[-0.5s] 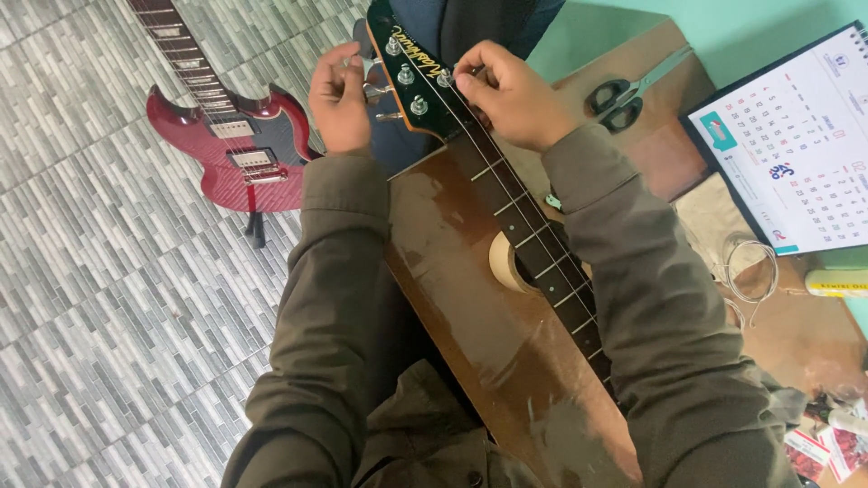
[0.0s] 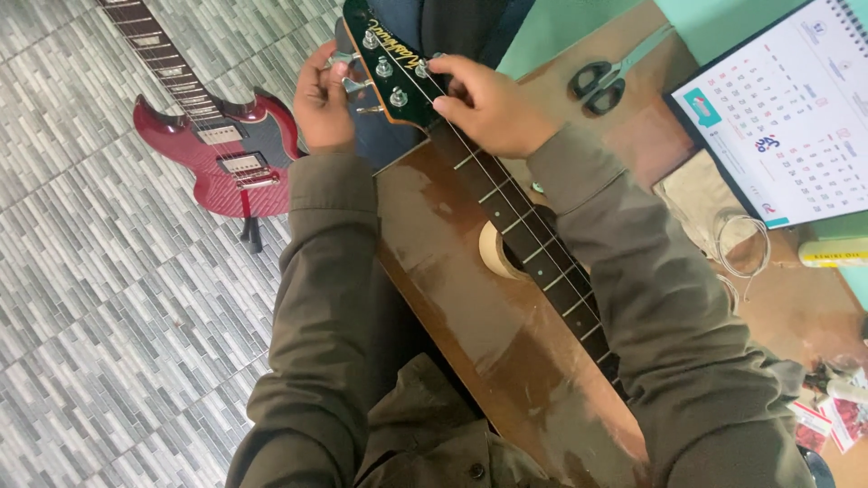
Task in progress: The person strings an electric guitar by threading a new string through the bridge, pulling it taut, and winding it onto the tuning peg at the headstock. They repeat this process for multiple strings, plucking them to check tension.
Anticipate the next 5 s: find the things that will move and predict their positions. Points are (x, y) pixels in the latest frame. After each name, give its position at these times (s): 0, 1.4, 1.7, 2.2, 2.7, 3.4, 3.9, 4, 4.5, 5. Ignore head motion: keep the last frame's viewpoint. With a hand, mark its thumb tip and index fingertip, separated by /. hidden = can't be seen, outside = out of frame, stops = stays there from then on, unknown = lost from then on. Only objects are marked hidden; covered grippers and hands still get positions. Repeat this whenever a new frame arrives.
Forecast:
bass guitar with dark green headstock: (509, 217) (442, 136) (436, 138) (495, 212) (488, 217) (492, 215) (496, 213) (494, 216) (493, 216) (487, 217)
left hand: (340, 64)/(335, 48) (326, 51)/(340, 67) (340, 67)/(340, 52) (333, 61)/(339, 58) (327, 50)/(335, 59) (336, 69)/(340, 56) (335, 54)/(337, 64) (343, 68)/(339, 55) (327, 45)/(342, 54) (323, 44)/(327, 71)
right hand: (439, 100)/(430, 68) (431, 100)/(429, 71) (430, 98)/(428, 71) (439, 95)/(427, 69) (444, 93)/(427, 72) (458, 89)/(427, 75) (462, 89)/(430, 78) (465, 88)/(431, 82) (469, 87)/(436, 84) (464, 92)/(435, 89)

